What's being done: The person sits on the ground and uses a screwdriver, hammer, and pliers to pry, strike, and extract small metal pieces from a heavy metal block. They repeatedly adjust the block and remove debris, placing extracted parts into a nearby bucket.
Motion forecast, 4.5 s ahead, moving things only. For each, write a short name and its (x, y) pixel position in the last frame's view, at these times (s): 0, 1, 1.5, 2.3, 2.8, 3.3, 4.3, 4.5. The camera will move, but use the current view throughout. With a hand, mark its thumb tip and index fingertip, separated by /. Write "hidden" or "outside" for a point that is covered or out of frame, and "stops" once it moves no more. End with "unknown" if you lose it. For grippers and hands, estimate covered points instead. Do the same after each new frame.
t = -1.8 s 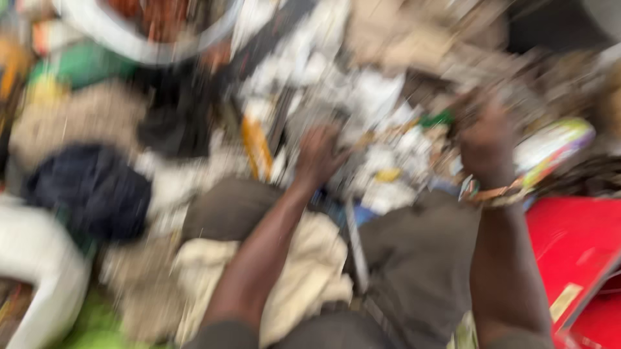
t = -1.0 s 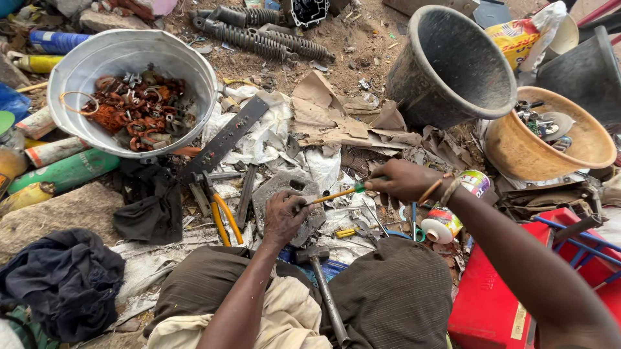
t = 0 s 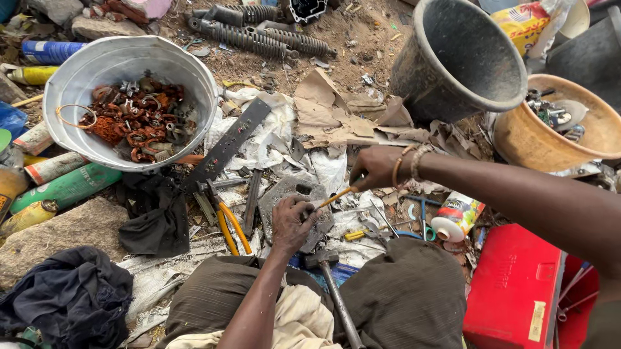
green-handled screwdriver with yellow shaft: (349, 190) (391, 193) (393, 191) (386, 188) (381, 179) (383, 181) (388, 180) (388, 184)
small grey metal housing: (306, 208) (334, 197) stops
left hand: (322, 216)/(313, 215) (342, 205)/(336, 194) (345, 204)/(337, 197) (351, 207)/(337, 204) (347, 207)/(334, 192) (348, 204)/(334, 194) stops
right hand: (355, 191)/(356, 188) (397, 202)/(396, 195) (403, 200)/(397, 190) (411, 193)/(399, 185) (403, 183)/(391, 176) (405, 185)/(393, 174) (400, 183)/(400, 174) (399, 187)/(396, 179)

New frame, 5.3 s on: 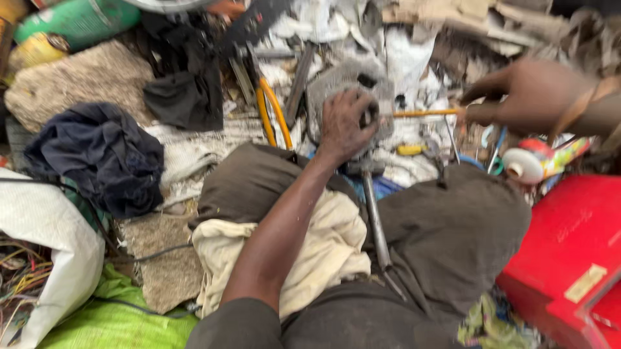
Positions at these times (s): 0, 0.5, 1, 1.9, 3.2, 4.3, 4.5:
green-handled screwdriver with yellow shaft: (456, 111) (455, 95) (456, 101) (458, 95) (424, 121) (410, 171) (410, 173)
small grey metal housing: (374, 111) (370, 108) (368, 109) (367, 103) (343, 122) (333, 107) (339, 105)
left hand: (383, 119)/(372, 106) (382, 119)/(369, 114) (378, 118)/(368, 108) (379, 116)/(366, 106) (349, 123)/(345, 114) (339, 108)/(333, 102) (344, 103)/(337, 99)
right hand: (460, 122)/(464, 102) (476, 106)/(484, 82) (484, 101)/(488, 95) (487, 101)/(509, 86) (442, 117)/(454, 106) (437, 189)/(431, 185) (437, 188)/(430, 183)

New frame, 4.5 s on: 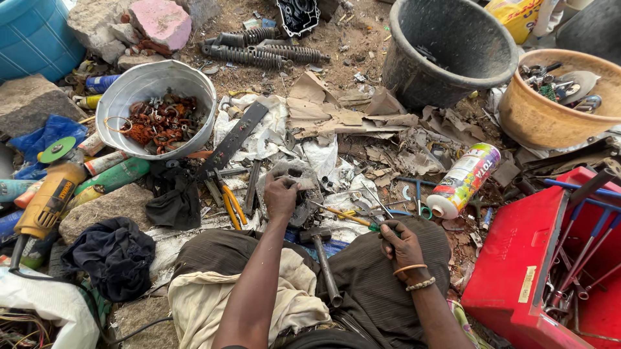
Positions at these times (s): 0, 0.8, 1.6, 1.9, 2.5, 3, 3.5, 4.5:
green-handled screwdriver with yellow shaft: (361, 221) (353, 221) (376, 208) (376, 185) (342, 161) (346, 157) (348, 156) (349, 164)
small grey metal housing: (297, 188) (296, 190) (301, 189) (305, 190) (309, 187) (310, 185) (309, 186) (309, 190)
left hand: (300, 185)/(295, 184) (299, 190)/(294, 188) (298, 192)/(298, 190) (305, 190)/(302, 179) (308, 191)/(311, 179) (309, 191)/(308, 179) (309, 190)/(308, 182) (308, 193)/(305, 185)
right hand: (385, 227)/(382, 226) (378, 225)/(374, 227) (388, 209)/(394, 205) (389, 178)/(402, 174) (351, 150)/(368, 142) (351, 144)/(378, 142) (356, 140)/(381, 142) (361, 145)/(376, 153)

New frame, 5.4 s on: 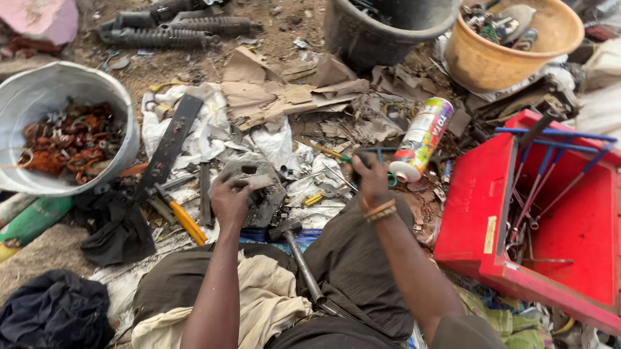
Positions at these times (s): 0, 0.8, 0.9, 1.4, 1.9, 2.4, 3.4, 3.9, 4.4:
green-handled screwdriver with yellow shaft: (340, 156) (348, 186) (351, 186) (345, 183) (348, 183) (353, 183) (309, 180) stops
small grey metal housing: (252, 184) (253, 179) (256, 177) (253, 171) (256, 173) (269, 179) (243, 179) (250, 174) (253, 178)
left hand: (250, 187)/(244, 183) (249, 174)/(240, 167) (248, 173)/(245, 169) (247, 162)/(242, 163) (250, 162)/(246, 163) (265, 186)/(260, 179) (227, 175)/(221, 169) (222, 170)/(225, 172) (259, 192)/(252, 183)
right hand: (352, 158)/(348, 156) (339, 203)/(336, 200) (340, 205)/(336, 199) (341, 203)/(338, 198) (344, 205)/(341, 200) (346, 209)/(343, 205) (309, 191)/(317, 173) (267, 187)/(274, 178) (273, 183)/(278, 178)

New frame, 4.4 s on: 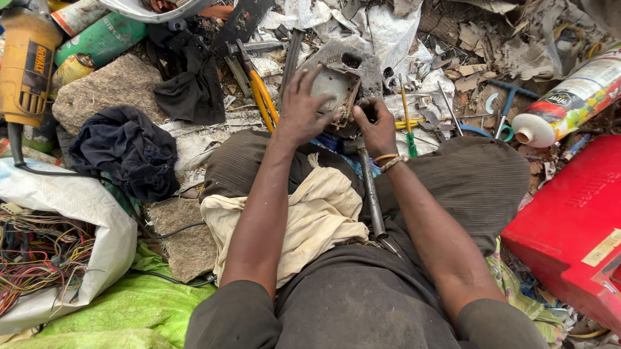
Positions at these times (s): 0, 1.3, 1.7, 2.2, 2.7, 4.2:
small grey metal housing: (334, 95) (333, 92) (331, 92) (339, 87) (341, 82) (338, 101)
left hand: (334, 113)/(330, 101) (332, 111)/(328, 100) (330, 110)/(327, 99) (330, 96)/(330, 97) (328, 94)/(330, 95) (330, 109)/(326, 91)
right hand: (354, 109)/(360, 106) (358, 109)/(359, 108) (354, 108)/(357, 102) (369, 90)/(366, 77) (347, 109)/(364, 87) (367, 82)/(364, 75)

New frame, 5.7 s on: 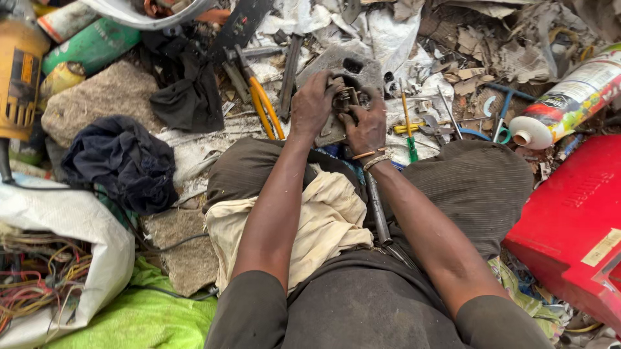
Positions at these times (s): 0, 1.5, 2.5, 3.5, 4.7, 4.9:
small grey metal housing: (343, 103) (330, 102) (308, 94) (321, 105) stops
metal-handled hammer: (376, 199) (376, 201) (372, 195) (390, 172) (373, 188) (373, 188)
left hand: (338, 87)/(329, 73) (340, 247)/(334, 233) (312, 105)/(282, 102) (307, 93)/(292, 78) stops
right hand: (344, 119)/(348, 110) (356, 173)/(357, 170) (351, 170)/(352, 176) (380, 170)/(383, 154) (340, 105)/(341, 95) (334, 99)/(332, 92)

